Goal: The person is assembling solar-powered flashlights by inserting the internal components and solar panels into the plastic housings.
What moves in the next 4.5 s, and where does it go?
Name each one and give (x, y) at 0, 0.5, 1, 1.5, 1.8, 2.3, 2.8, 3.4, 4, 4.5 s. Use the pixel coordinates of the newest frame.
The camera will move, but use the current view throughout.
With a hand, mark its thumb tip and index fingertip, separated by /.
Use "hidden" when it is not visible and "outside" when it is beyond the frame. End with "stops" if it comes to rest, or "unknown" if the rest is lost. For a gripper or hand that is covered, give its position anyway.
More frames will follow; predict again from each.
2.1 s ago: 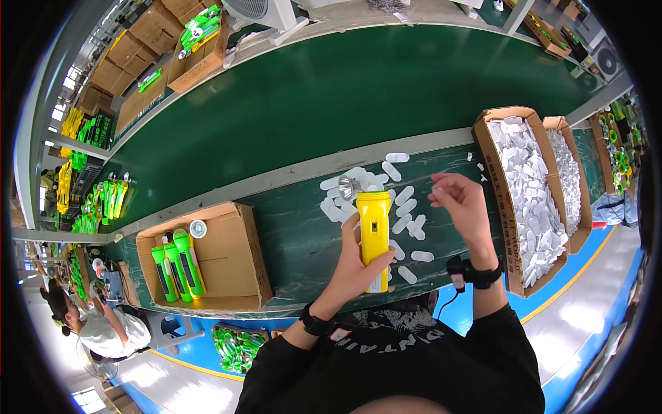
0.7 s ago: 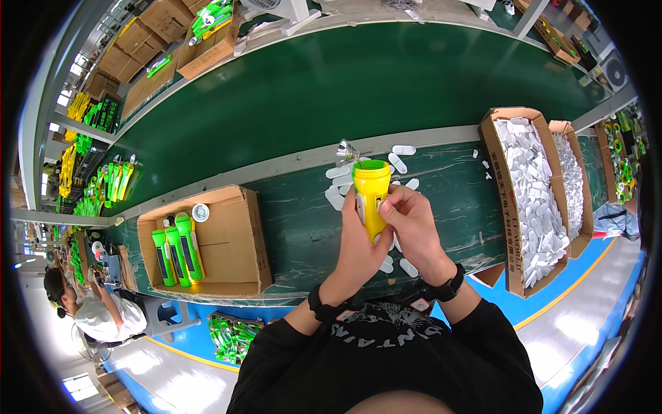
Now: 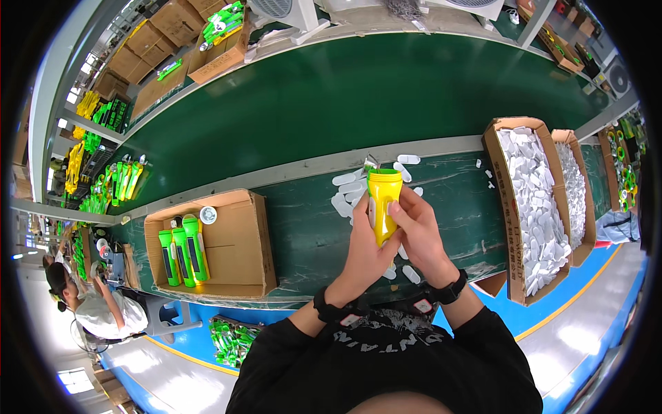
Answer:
green and yellow solar flashlight: (384, 205) (382, 205) (387, 156) (419, 68) (423, 78) (415, 64) (437, 71) stops
green and yellow solar flashlight: (195, 249) (195, 249) (195, 249) (195, 239) (204, 240) (175, 247) (291, 219) (340, 199) (339, 197) (334, 208)
small white switch button: (389, 208) (374, 204) hidden hidden hidden hidden hidden hidden hidden hidden
left hand: (397, 231)/(371, 191) (390, 232)/(353, 192) (214, 234)/(193, 234) (207, 250)/(196, 243) (215, 240)/(204, 243) (164, 234)/(181, 227) (291, 192)/(322, 192) (325, 192)/(343, 179) (321, 193)/(340, 176) (325, 204)/(340, 184)
right hand: (388, 209)/(384, 187) (399, 211)/(379, 193) (391, 190)/(386, 155) (427, 91)/(419, 74) (427, 107)/(421, 88) (402, 94)/(420, 72) (331, 257)/(330, 206) (383, 219)/(376, 198) (386, 212)/(377, 194) (376, 233)/(370, 216)

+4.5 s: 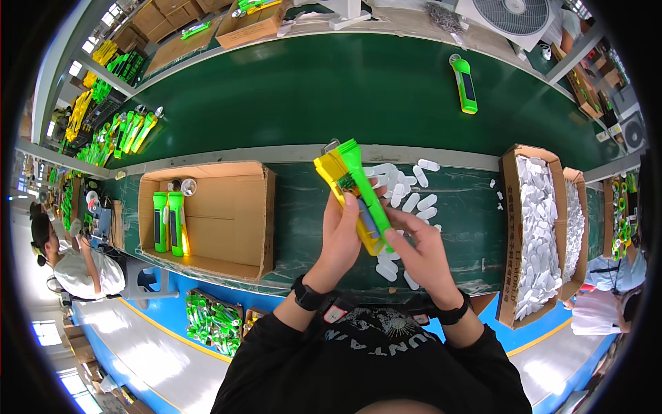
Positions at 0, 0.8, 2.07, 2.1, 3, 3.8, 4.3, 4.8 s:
green and yellow solar flashlight: (358, 199) (348, 224) (410, 180) (409, 181) (404, 179) (393, 192) (404, 230) (398, 253)
white oval plastic cover: hidden hidden (407, 194) (406, 195) (402, 200) (381, 186) (387, 228) (387, 243)
left hand: (345, 193)/(361, 176) (360, 232)/(355, 201) (428, 211)/(412, 170) (427, 210)/(412, 171) (421, 204)/(408, 177) (389, 187)/(398, 169) (407, 241)/(419, 218) (397, 254)/(406, 250)
right hand: (391, 231)/(386, 213) (420, 180)/(418, 170) (416, 202)/(420, 195) (415, 204)/(419, 198) (404, 211)/(411, 209) (400, 231)/(411, 199) (440, 232)/(442, 212) (446, 189)/(454, 186)

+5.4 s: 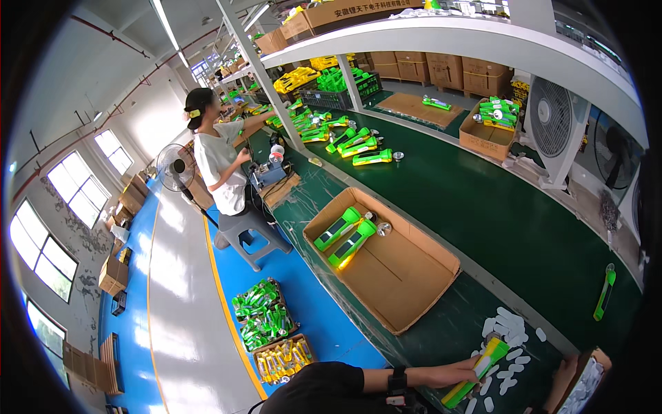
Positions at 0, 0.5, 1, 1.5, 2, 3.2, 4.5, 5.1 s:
green and yellow solar flashlight: (478, 371) (491, 364) (518, 345) (519, 348) (522, 359) (518, 356) (510, 353) (499, 340)
left hand: (481, 376)/(492, 362) (490, 370)/(500, 351) (502, 369)/(516, 331) (499, 371)/(516, 339) (504, 380)/(523, 341) (505, 380)/(520, 342) (498, 374)/(513, 337) (497, 349)/(498, 323)
right hand: (565, 362)/(571, 355) (530, 358)/(534, 355) (519, 356)/(521, 356) (519, 355)/(526, 348) (528, 365)/(533, 345) (527, 362)/(526, 349) (521, 353)/(521, 341) (495, 371)/(498, 351)

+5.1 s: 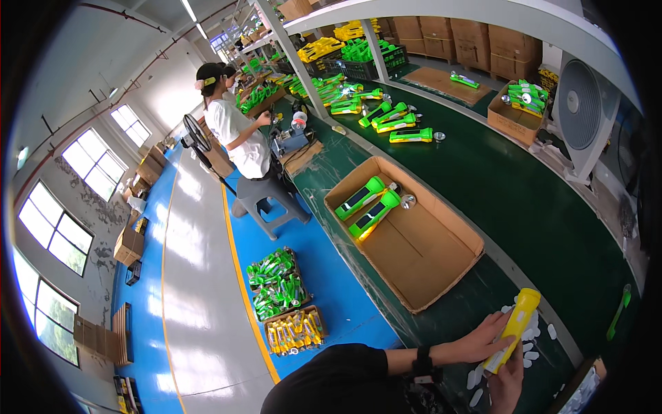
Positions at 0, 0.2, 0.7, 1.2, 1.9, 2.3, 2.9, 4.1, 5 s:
green and yellow solar flashlight: (513, 330) (564, 301) (605, 278) (601, 281) (603, 292) stops
green and yellow solar flashlight: (374, 215) (374, 215) (374, 215) (374, 215) (383, 206) (367, 208) (368, 209) (556, 294) (551, 297)
left hand: (509, 339)/(513, 312) (496, 345)/(506, 322) (460, 354)/(470, 341) (468, 328)/(483, 312) (392, 214)/(383, 179) (371, 221)/(367, 191) (377, 215)/(368, 205) (548, 268)/(562, 276) (548, 289)/(555, 292)
right hand: (506, 362)/(509, 341) (557, 332)/(568, 309) (591, 288)/(604, 276) (589, 295)/(602, 284) (545, 397)/(563, 377) (535, 405)/(555, 384) (520, 406)/(536, 390) (544, 312)/(551, 300) (547, 322)/(561, 309)

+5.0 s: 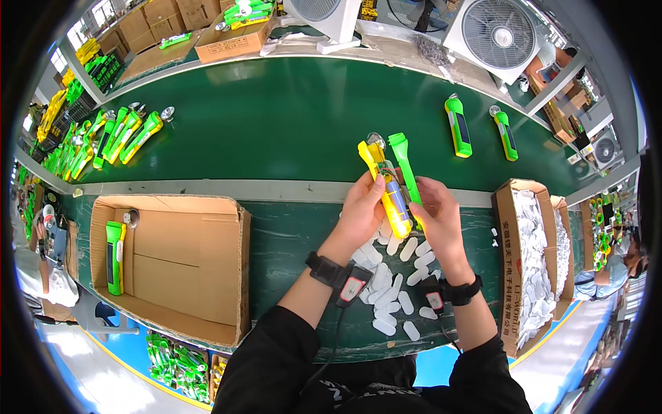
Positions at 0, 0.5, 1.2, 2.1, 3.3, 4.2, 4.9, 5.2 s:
green and yellow solar flashlight: (393, 186) (390, 188) (378, 193) (372, 197) (365, 184) (374, 198) (366, 195) (366, 196)
white oval plastic cover: hidden hidden hidden (434, 231) (365, 180) (359, 174) (350, 170) (350, 170)
left hand: (380, 174)/(393, 169) (368, 170)/(387, 165) (384, 178)/(382, 163) (391, 188)/(380, 173) (403, 192)/(386, 163) (370, 172)/(382, 170) (349, 165)/(377, 168) (352, 164)/(375, 168)
right hand: (412, 205)/(419, 180) (410, 208)/(410, 188) (396, 220)/(398, 193) (443, 235)/(440, 227) (377, 190)/(383, 189) (393, 227)/(397, 206) (389, 221)/(395, 199) (391, 220)/(391, 200)

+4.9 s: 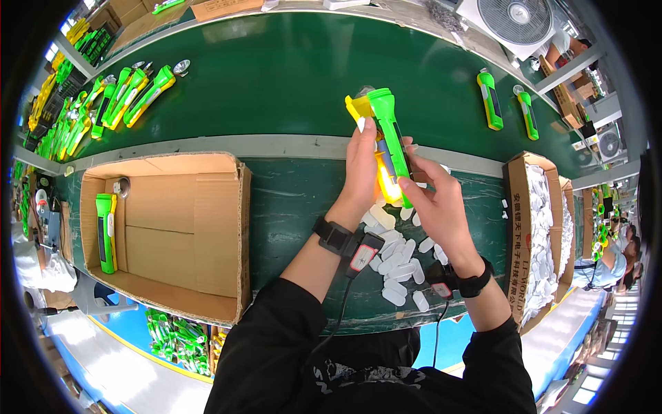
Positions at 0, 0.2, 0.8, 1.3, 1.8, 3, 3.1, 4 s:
green and yellow solar flashlight: (385, 148) (385, 149) (385, 143) (384, 146) (384, 170) (413, 184) (416, 183) (400, 145)
white oval plastic cover: (361, 124) (361, 124) (367, 126) (374, 139) hidden (405, 168) (409, 167) hidden
left hand: (361, 118)/(389, 124) (364, 118)/(388, 124) (365, 118)/(388, 122) (383, 127)/(392, 122) (365, 161)/(404, 153) (424, 183)/(432, 175) (424, 181)/(434, 173) (408, 165)/(414, 146)
right hand: (403, 181)/(409, 158) (405, 180)/(405, 159) (404, 172)/(400, 151) (397, 181)/(406, 160) (440, 147)/(415, 151) (447, 137)/(419, 151) (454, 138)/(422, 148) (498, 212)/(501, 206)

